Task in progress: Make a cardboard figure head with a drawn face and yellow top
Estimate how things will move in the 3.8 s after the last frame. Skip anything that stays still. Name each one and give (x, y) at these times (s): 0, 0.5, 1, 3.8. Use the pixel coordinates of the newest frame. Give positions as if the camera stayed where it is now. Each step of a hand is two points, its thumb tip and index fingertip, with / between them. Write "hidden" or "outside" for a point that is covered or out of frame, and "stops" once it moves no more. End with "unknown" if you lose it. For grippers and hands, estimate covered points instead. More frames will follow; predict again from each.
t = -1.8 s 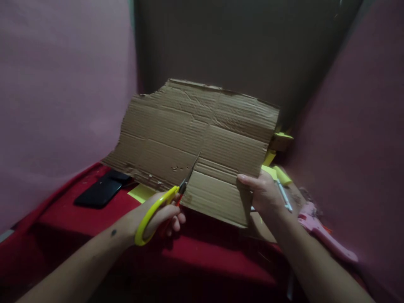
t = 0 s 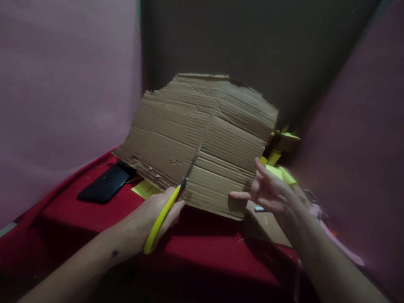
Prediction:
large irregular cardboard sheet: (193, 139) (197, 135) (202, 132) (178, 150)
left hand: (185, 203)/(175, 210) (180, 207)/(176, 210) (182, 201)/(175, 201) (188, 200)/(173, 215)
right hand: (257, 158)/(259, 175) (244, 160)/(241, 163) (244, 164)/(239, 166) (238, 168)/(240, 170)

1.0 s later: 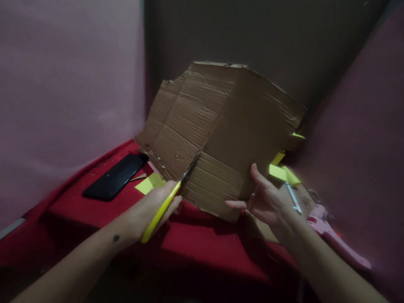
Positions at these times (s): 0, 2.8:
large irregular cardboard sheet: (205, 130) (180, 149)
left hand: (184, 199)/(177, 200) (190, 198)/(176, 213)

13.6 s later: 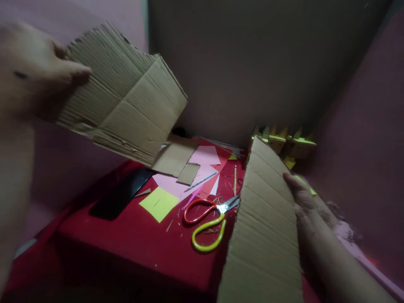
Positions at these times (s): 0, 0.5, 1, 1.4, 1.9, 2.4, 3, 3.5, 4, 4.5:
large irregular cardboard sheet: hidden (113, 131) (131, 135) stops
rectangular cardboard piece: hidden (251, 226) (242, 198) (234, 176) (235, 174) (222, 157) (223, 158) (219, 152) (227, 146) (291, 89)

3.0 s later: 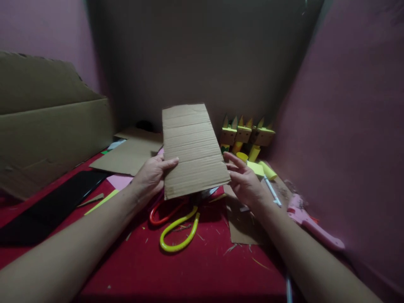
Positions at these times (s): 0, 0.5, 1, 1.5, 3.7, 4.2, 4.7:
scissors with yellow and red handles: (188, 214) (188, 214) (188, 214) (191, 209) (171, 203) stops
rectangular cardboard piece: (193, 150) (187, 143) (196, 135) (251, 76) (205, 107) (215, 114) (221, 119)
left hand: (180, 162)/(182, 153) (180, 160)/(179, 149) (194, 189)/(185, 194) (179, 219)/(183, 208) (200, 154)/(190, 153) unknown
right hand: (224, 175)/(226, 156) (228, 171)/(223, 157) (224, 169)/(225, 165) (259, 147)/(257, 144) (217, 177)/(218, 174) (259, 153)/(254, 148) (241, 151)/(241, 147)

